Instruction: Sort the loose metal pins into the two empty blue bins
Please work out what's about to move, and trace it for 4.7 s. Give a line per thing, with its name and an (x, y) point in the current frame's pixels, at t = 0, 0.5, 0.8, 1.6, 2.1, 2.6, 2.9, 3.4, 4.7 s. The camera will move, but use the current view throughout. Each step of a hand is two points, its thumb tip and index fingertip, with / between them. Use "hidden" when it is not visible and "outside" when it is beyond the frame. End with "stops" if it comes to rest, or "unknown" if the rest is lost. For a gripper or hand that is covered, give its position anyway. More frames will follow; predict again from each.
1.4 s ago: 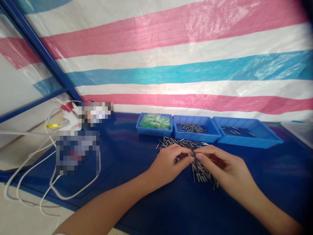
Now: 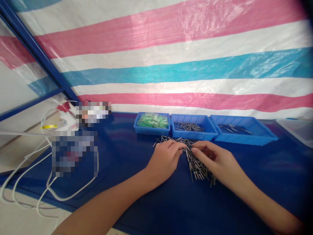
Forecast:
metal pin: hidden hidden hidden hidden hidden (187, 153) (187, 153) (187, 155) (230, 131)
left hand: (182, 152)/(187, 149) (190, 155)/(189, 154) (192, 157)/(190, 156) (182, 162)/(177, 154) (176, 157)/(173, 157) (187, 155)/(187, 157) (188, 154)/(181, 150) (187, 153)/(182, 153) (187, 165)/(182, 160)
right hand: (193, 151)/(192, 150) (192, 152)/(189, 152) (193, 154)/(192, 155) (236, 125)/(230, 126) (210, 136)/(204, 141) (189, 156)/(185, 156) (189, 158)/(185, 160) (190, 159)/(184, 163) (235, 127)/(235, 124)

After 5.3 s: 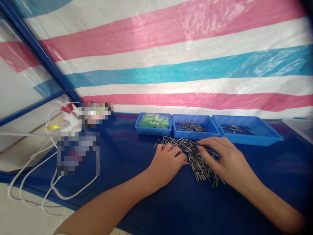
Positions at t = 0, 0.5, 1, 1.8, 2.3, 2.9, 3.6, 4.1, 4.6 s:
metal pin: hidden (190, 151) (191, 154) (226, 122) hidden hidden hidden hidden hidden
metal pin: hidden hidden hidden hidden hidden (191, 152) (189, 155) (230, 121) hidden
left hand: (187, 163)/(183, 161) (187, 154)/(187, 156) (195, 160)/(194, 158) (187, 159)/(182, 149) (177, 156)/(177, 154) (189, 154)/(185, 151) (193, 160)/(193, 157) (184, 160)/(180, 149) (177, 155)/(176, 154)
right hand: (201, 149)/(198, 145) (195, 154)/(194, 154) (196, 157)/(194, 157) (228, 130)/(223, 132) (234, 128)/(227, 130) (196, 156)/(192, 155) (198, 158)/(193, 154) (229, 129)/(225, 132) (220, 133)/(214, 135)

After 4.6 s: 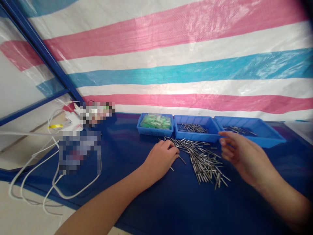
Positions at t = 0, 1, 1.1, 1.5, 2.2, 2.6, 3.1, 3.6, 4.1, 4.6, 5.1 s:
metal pin: hidden (192, 154) (193, 154) (201, 151) (229, 130) hidden hidden hidden hidden hidden hidden
left hand: (179, 156)/(178, 155) (191, 152)/(187, 141) (191, 152)/(187, 140) (190, 151)/(186, 138) (182, 159)/(180, 150) (175, 180)/(170, 147) (170, 162)/(173, 154) (174, 155)/(172, 157) (192, 161)/(192, 159) (199, 166)/(195, 164) (194, 160)/(188, 149)
right hand: (223, 134)/(216, 136) (190, 160)/(187, 165) (191, 159)/(188, 162) (200, 154)/(200, 155) (228, 134)/(227, 125) (199, 162)/(199, 151) (197, 163)/(195, 155) (194, 162)/(191, 156) (198, 160)/(195, 159) (199, 162)/(195, 159) (201, 153)/(198, 155)

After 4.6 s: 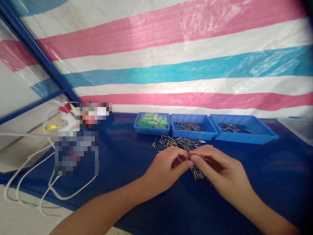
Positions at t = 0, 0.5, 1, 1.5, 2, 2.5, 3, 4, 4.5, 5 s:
metal pin: (188, 157) (188, 149) hidden hidden hidden hidden hidden hidden hidden hidden
metal pin: hidden hidden hidden hidden (141, 171) hidden hidden (149, 172) (191, 152) (191, 155)
left hand: (194, 164)/(190, 162) (188, 158)/(183, 147) (181, 163)/(179, 159) (180, 155)/(178, 154) (188, 158)/(185, 158) (191, 161)/(190, 159) (187, 156)/(186, 151) (146, 174)/(146, 174) (191, 153)/(190, 156) (194, 159)/(192, 159)
right hand: (194, 159)/(190, 157) (196, 151)/(193, 153) (249, 119)/(240, 125) (203, 144)/(200, 146) (192, 156)/(189, 154) (193, 157)/(191, 157) (192, 158)/(187, 157) (215, 134)/(209, 138) (194, 152)/(191, 155) (195, 155)/(192, 156)

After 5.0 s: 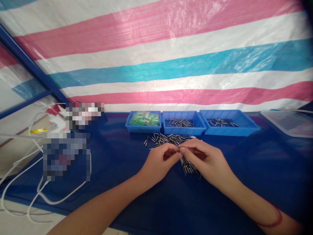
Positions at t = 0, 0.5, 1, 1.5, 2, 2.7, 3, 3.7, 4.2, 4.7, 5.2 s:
metal pin: (179, 151) (179, 138) hidden hidden hidden hidden hidden hidden hidden hidden hidden
metal pin: hidden hidden hidden (173, 147) (179, 148) (174, 149) (189, 127) hidden hidden hidden hidden
metal pin: hidden hidden hidden hidden hidden hidden hidden hidden (177, 152) (181, 147) (178, 150)
left hand: (182, 155)/(181, 155) (177, 150)/(173, 143) (171, 152)/(170, 150) (169, 145)/(169, 146) (179, 153)/(181, 152) (178, 153)/(174, 152) (177, 153)/(175, 144) (173, 158)/(173, 158) (176, 150)/(178, 152) (177, 153)/(179, 151) (182, 156)/(178, 155)
right hand: (182, 151)/(180, 152) (188, 140)/(187, 146) (224, 117)/(218, 119) (181, 149)/(179, 145) (182, 149)/(181, 150) (182, 151)/(178, 151) (197, 134)/(193, 137) (206, 127)/(200, 130) (177, 157)/(172, 157) (185, 145)/(184, 149) (182, 151)/(181, 151)

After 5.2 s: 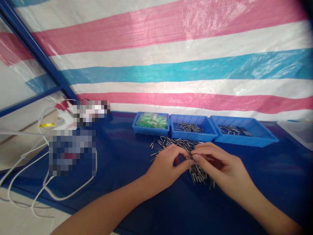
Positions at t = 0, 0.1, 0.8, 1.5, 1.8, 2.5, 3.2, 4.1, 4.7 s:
metal pin: hidden hidden hidden hidden hidden hidden (190, 156) (187, 154) (233, 122)
left hand: (194, 162)/(189, 161) (191, 159)/(185, 157) (185, 163)/(184, 157) (176, 153)/(178, 149) (176, 153)/(176, 152) (179, 153)/(177, 153) (193, 157)/(190, 157) (193, 158)/(190, 156) (173, 153)/(170, 139)
right hand: (195, 158)/(193, 157) (196, 157)/(193, 157) (240, 127)/(230, 129) (202, 145)/(198, 145) (199, 149)/(194, 150) (195, 154)/(189, 153) (192, 161)/(185, 161) (195, 157)/(191, 154) (235, 125)/(227, 129)

